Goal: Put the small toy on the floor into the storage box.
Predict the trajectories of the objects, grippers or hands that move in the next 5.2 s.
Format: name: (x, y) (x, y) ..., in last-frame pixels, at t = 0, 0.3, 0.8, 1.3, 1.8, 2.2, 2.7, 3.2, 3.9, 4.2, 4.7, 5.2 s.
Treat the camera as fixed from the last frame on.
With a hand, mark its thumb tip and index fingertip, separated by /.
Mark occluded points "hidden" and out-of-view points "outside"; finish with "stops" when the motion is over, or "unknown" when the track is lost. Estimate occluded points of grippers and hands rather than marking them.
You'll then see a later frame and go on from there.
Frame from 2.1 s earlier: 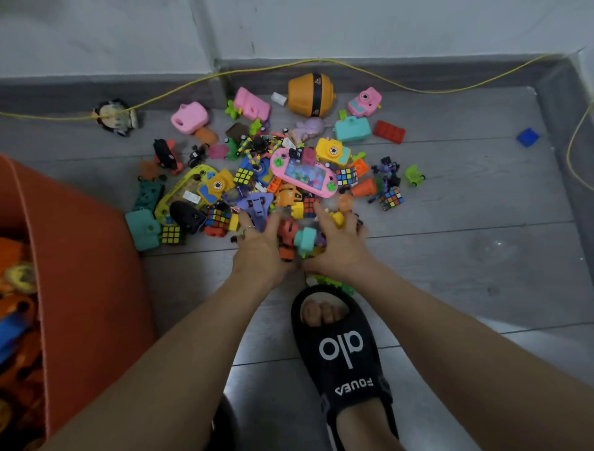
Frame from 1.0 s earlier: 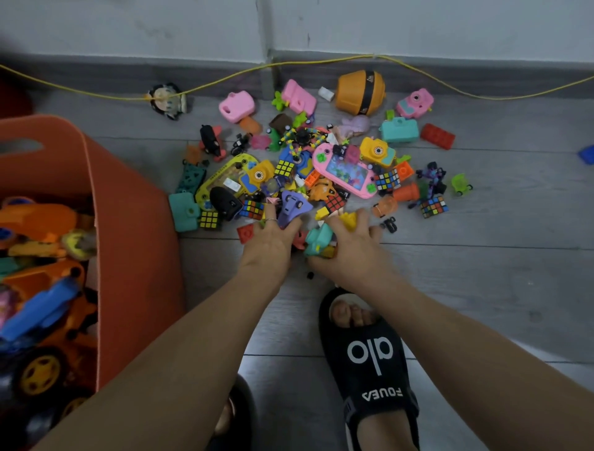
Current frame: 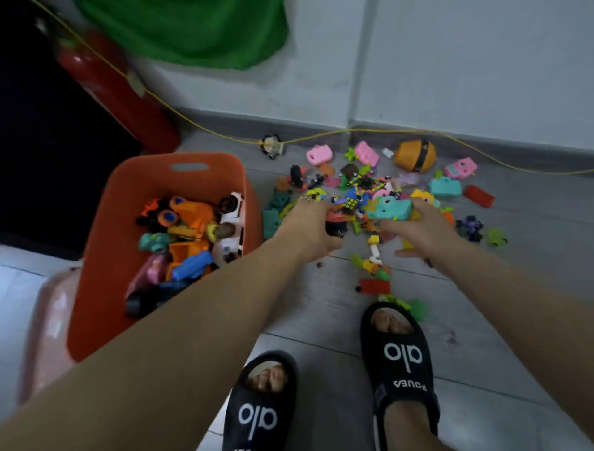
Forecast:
teal toy camera with small toys: (390, 208) (292, 150) (195, 357) hidden hidden hidden hidden hidden hidden hidden hidden hidden
purple boat with red and black toys: (336, 221) (226, 188) hidden hidden hidden hidden hidden hidden hidden hidden hidden hidden
red brick with small blocks: (374, 286) (374, 286) (374, 286) (374, 286) (374, 286) (361, 284) (359, 287) (373, 267) (359, 253) (356, 257) (367, 256) (214, 185)
handful of small green toys: hidden hidden hidden hidden hidden (329, 276) (323, 271) (340, 274) (327, 269) (328, 263) (330, 251) (176, 225)
left hand: (339, 241)/(335, 206) (238, 213)/(223, 187) (147, 277)/(130, 245) (300, 254)/(305, 227) (314, 315)/(310, 292) (331, 273)/(325, 255) (327, 277)/(326, 232) (347, 269)/(333, 254) (319, 287)/(340, 261) (313, 285)/(324, 258) (329, 256)/(327, 238) (187, 238)/(170, 215)
right hand: (376, 225)/(390, 209) (275, 181)/(295, 150) (205, 315)/(171, 275) (371, 266)/(371, 238) (368, 294)/(394, 291) (349, 297)/(362, 257) (352, 304)/(358, 280) (360, 271)/(370, 264) (349, 256)/(355, 244) (350, 267)/(356, 255) (356, 256)/(364, 257) (188, 198)/(209, 194)

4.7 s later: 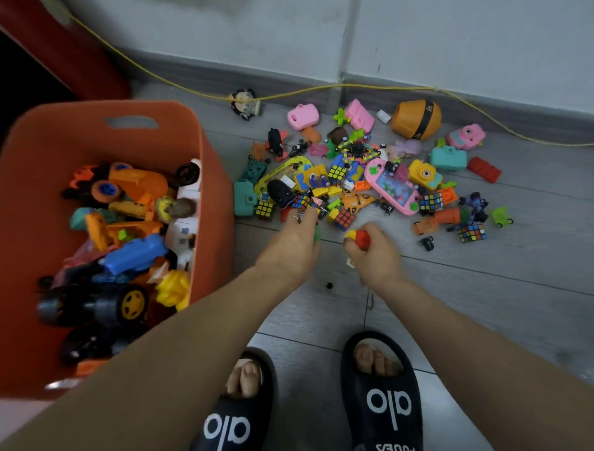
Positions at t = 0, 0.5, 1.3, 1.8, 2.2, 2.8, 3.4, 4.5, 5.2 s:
red brick with small blocks: (359, 239) (114, 132) hidden hidden hidden hidden hidden hidden hidden
handful of small green toys: (316, 234) (88, 201) hidden hidden hidden hidden hidden hidden hidden
orange pizza-shaped toy: (355, 201) hidden hidden hidden (371, 203) (383, 238) (372, 233) (350, 260) (346, 267)
handful of purple and orange toys: (474, 206) (474, 206) (474, 206) (474, 206) (454, 220) (431, 223) (410, 229) (398, 235) (393, 223)
orange toy cup: (447, 216) (447, 216) (447, 216) (447, 216) (447, 216) (422, 224) (402, 232) (392, 243) (384, 233)
left hand: (314, 240)/(313, 218) (104, 220)/(80, 185) (290, 225)/(275, 173) (423, 241)/(412, 182) (385, 248)/(367, 197) (375, 244)/(374, 219) (361, 241)/(357, 220) (340, 278)/(339, 248) (329, 289)/(334, 259)
right hand: (346, 239)/(355, 241) (76, 153)/(120, 149) (392, 218)/(400, 209) (512, 224)/(545, 195) (430, 224)/(454, 198) (413, 238)/(433, 206) (396, 258)/(403, 220) (387, 255)/(394, 228) (380, 249)/(385, 218)

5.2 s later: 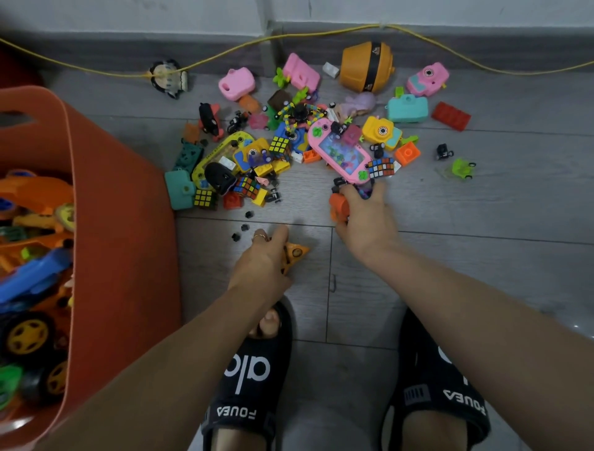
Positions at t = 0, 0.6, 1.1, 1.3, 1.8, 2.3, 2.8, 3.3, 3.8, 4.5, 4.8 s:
orange pizza-shaped toy: (294, 253) (294, 245) (289, 231) (284, 229) (123, 126) hidden hidden hidden hidden hidden hidden
handful of purple and orange toys: (354, 192) (340, 194) (339, 197) (342, 207) (241, 106) outside hidden hidden hidden hidden hidden
orange toy cup: (339, 206) (300, 214) (300, 214) (300, 214) (300, 214) (300, 214) (300, 214) (313, 231) (312, 219) (309, 204) (308, 197)
mini puzzle cube: hidden hidden (288, 248) (289, 246) (281, 264) (281, 264) (281, 264) hidden hidden (332, 200) (314, 207)
mini puzzle cube with orange block: (381, 167) (381, 167) (381, 167) (381, 167) hidden hidden hidden (373, 158) (373, 202) (372, 198) (363, 205)
left hand: (283, 278)/(285, 244) (274, 262)/(283, 229) (292, 249)/(281, 228) (281, 251)/(276, 229) (144, 177)/(106, 130) outside (262, 205)/(243, 143) (306, 249)/(310, 205) (356, 209)/(321, 166) (340, 210)/(321, 172) (322, 215)/(316, 183)
right hand: (339, 225)/(340, 190) (330, 220)/(323, 196) (332, 213)/(339, 197) (333, 210)/(343, 199) (220, 111)/(243, 103) outside (329, 179)/(326, 142) (335, 196)/(353, 150) (428, 141)/(452, 123) (353, 195)/(380, 157) (350, 214)/(361, 172)

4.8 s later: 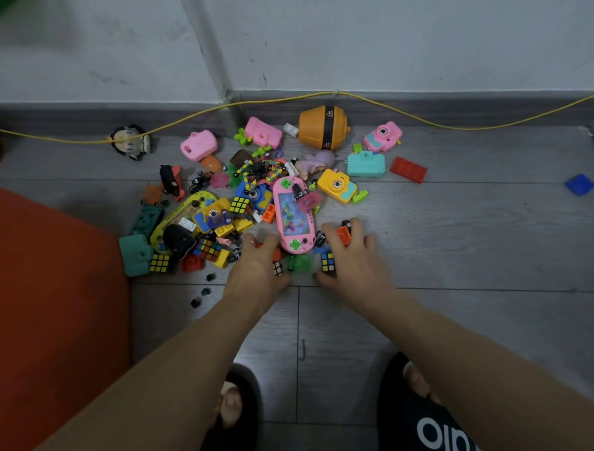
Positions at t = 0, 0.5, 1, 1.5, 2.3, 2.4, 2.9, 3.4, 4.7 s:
orange toy cup: (276, 253) (225, 227) (132, 181) (40, 265) outside stops
mini puzzle cube: (278, 268) (280, 266) (91, 212) outside hidden hidden hidden hidden hidden
mini puzzle cube with orange block: (329, 262) (328, 255) (174, 171) outside hidden hidden hidden hidden hidden
pink handheld water game: (294, 215) (294, 215) (294, 215) (294, 215) (294, 215) (294, 215) (274, 241) (273, 242) (143, 192)
mini puzzle cube with black toy: (208, 249) (208, 249) (208, 249) (208, 249) (208, 249) (208, 249) (214, 252) (218, 251) outside
yellow and teal toy camera: (337, 186) (337, 186) (337, 186) (337, 186) (337, 186) (337, 186) (300, 208) (298, 213) hidden
left hand: (287, 275)/(280, 241) (288, 271)/(283, 239) (139, 226)/(106, 178) outside (214, 262)/(163, 210) (221, 252)/(173, 209) (228, 261)/(193, 216) (238, 262)/(198, 216) outside
right hand: (316, 272)/(325, 228) (317, 263)/(330, 231) (151, 198)/(183, 149) outside (268, 226)/(304, 165) (271, 215)/(311, 162) (255, 251)/(278, 189) (258, 256)/(278, 207) (44, 187)/(105, 160)

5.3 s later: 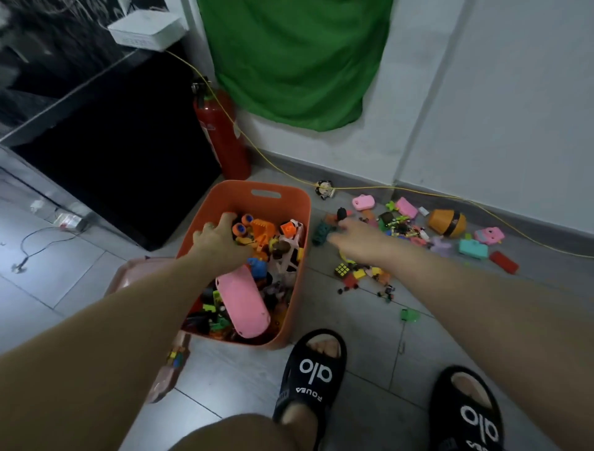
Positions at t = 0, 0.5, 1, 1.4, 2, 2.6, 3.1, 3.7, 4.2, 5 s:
yellow and teal toy camera: hidden (406, 260) (406, 260) (406, 260) (409, 261) (422, 277) (418, 272) (350, 176) (268, 247) (281, 255)
mini puzzle cube with small pieces: (343, 270) (348, 274) (352, 279) (356, 282) (362, 261) (362, 267) (364, 282) (293, 189) (223, 248) hidden
left hand: (249, 247)/(230, 214) (368, 280)/(356, 247) (364, 299)/(357, 265) (356, 285)/(360, 271) (379, 291)/(376, 257) (366, 292)/(372, 269) (368, 286)/(366, 279) (302, 197)/(297, 190) (229, 248)/(227, 242) (187, 396)/(188, 361)
right hand: (327, 231)/(333, 224) (399, 301)/(415, 271) (394, 307)/(398, 298) (401, 288)/(402, 289) (383, 279)/(396, 249) (397, 283)/(408, 275) (410, 274)/(407, 266) (340, 181)/(341, 172) (266, 238)/(264, 226) (213, 260)/(219, 258)

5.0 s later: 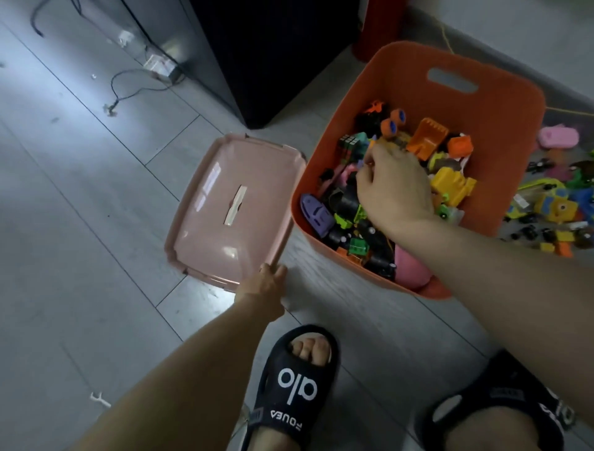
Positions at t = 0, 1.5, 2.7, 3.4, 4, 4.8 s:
mini puzzle cube with black toy: (274, 286) hidden (419, 195) stops
lilac toy animal: hidden hidden outside outside (583, 261) (568, 250)
yellow and blue toy camera: (557, 208) (557, 208) (557, 208) (557, 210) (564, 232) (525, 236)
mini puzzle cube with blocks and wheels: (560, 243) (560, 243) (560, 243) (564, 243) (539, 259) (516, 262)
left hand: (280, 303)/(283, 267) outside (559, 281)/(563, 227) (557, 275)/(562, 222) (544, 295)/(568, 229) (507, 278)/(496, 231)
right hand: (369, 162)/(372, 161) outside outside outside (582, 267)/outside (529, 270)/(554, 231)

